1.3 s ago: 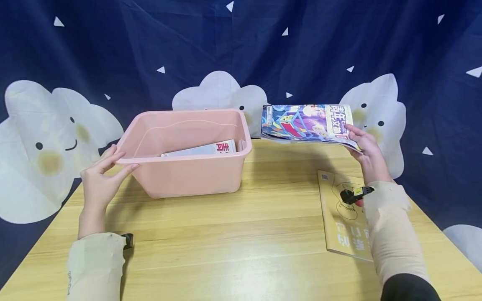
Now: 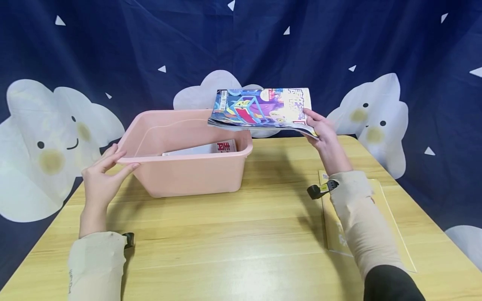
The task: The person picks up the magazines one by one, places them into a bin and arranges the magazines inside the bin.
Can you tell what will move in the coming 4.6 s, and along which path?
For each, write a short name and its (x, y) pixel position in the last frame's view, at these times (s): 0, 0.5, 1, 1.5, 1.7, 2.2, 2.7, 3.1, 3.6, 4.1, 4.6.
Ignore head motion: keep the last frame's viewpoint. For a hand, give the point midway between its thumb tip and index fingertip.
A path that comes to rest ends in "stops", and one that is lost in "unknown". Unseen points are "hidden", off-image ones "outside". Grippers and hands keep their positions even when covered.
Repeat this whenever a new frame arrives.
blue and purple illustrated magazine: (261, 108) (240, 107) (219, 109) (200, 115) (202, 116) (199, 123) (196, 129) (201, 150) stops
right hand: (305, 112) (286, 108) (264, 106) (244, 107) (243, 107) (235, 112) (226, 116) (231, 116) (244, 114) (253, 117) (267, 126)

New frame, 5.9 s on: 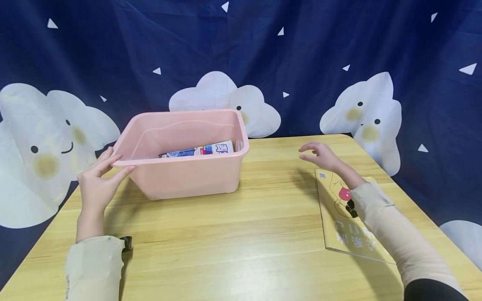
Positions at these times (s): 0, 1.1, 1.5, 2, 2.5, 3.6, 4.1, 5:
yellow magazine with red heart: (355, 217) (355, 217) (355, 217) (357, 212) (348, 212) (320, 198) (321, 198) (324, 188)
right hand: (300, 154) (331, 176) (335, 184) (337, 185) (341, 185) (345, 185) (353, 181) (353, 167)

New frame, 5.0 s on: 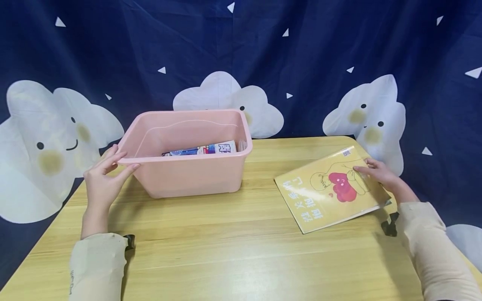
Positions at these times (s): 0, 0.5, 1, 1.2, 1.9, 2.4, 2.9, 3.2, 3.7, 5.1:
yellow magazine with red heart: (329, 187) (330, 192) (331, 192) (331, 186) (328, 167) (321, 143) (310, 131) (298, 128) (274, 124) (217, 115)
right hand: (357, 169) (358, 166) (357, 170) (361, 164) (365, 151) (364, 140) (352, 134) (338, 129) (316, 122) (261, 104)

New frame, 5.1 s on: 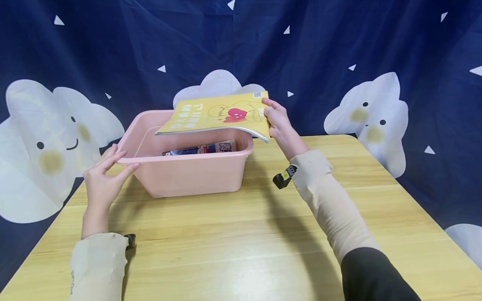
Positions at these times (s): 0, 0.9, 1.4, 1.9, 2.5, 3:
yellow magazine with red heart: (218, 114) (195, 127) (191, 134) (194, 142) (198, 150) (198, 150)
right hand: (261, 103) (231, 108) (225, 114) unknown

